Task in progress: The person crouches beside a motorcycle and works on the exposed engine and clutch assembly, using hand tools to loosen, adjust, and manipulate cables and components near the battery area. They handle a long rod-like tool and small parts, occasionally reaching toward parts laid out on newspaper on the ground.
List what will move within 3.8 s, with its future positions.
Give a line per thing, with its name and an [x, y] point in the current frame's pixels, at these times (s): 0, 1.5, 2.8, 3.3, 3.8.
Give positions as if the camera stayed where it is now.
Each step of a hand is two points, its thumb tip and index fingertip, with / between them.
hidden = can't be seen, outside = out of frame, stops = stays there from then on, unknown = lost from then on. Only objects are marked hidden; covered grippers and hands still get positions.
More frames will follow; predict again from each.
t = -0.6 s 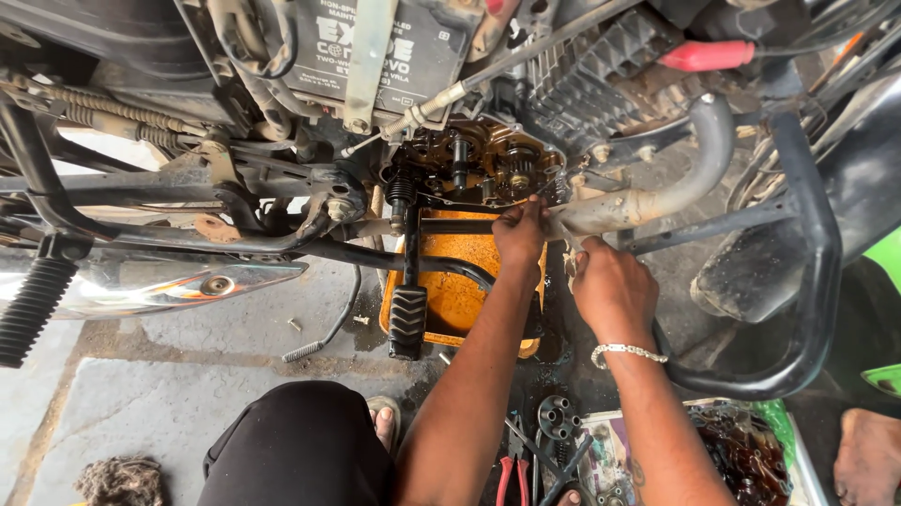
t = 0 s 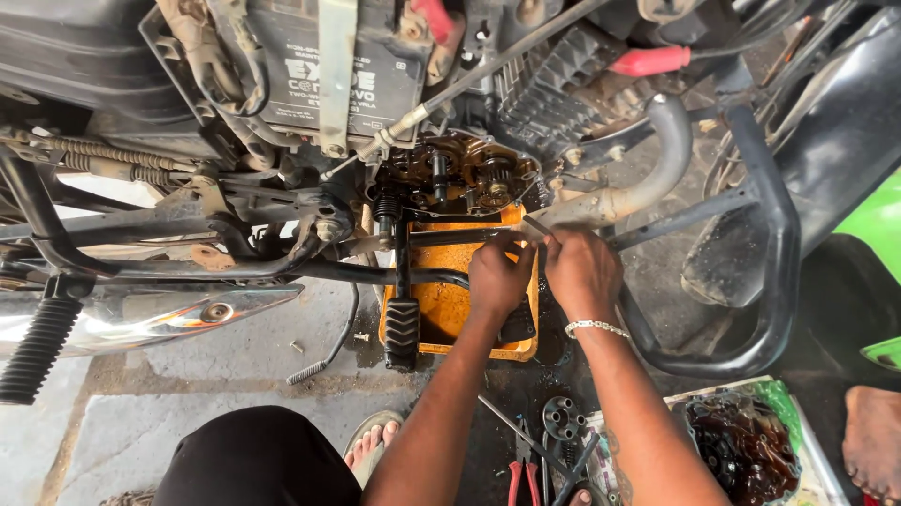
long T-handle socket wrench: [524, 437] [521, 413] [514, 435] hidden hidden
left hand: [535, 244]/[521, 238] [507, 464]/[503, 458] [491, 444]/[473, 433] unknown
right hand: [549, 236]/[551, 240] [567, 463]/[571, 460] outside outside outside

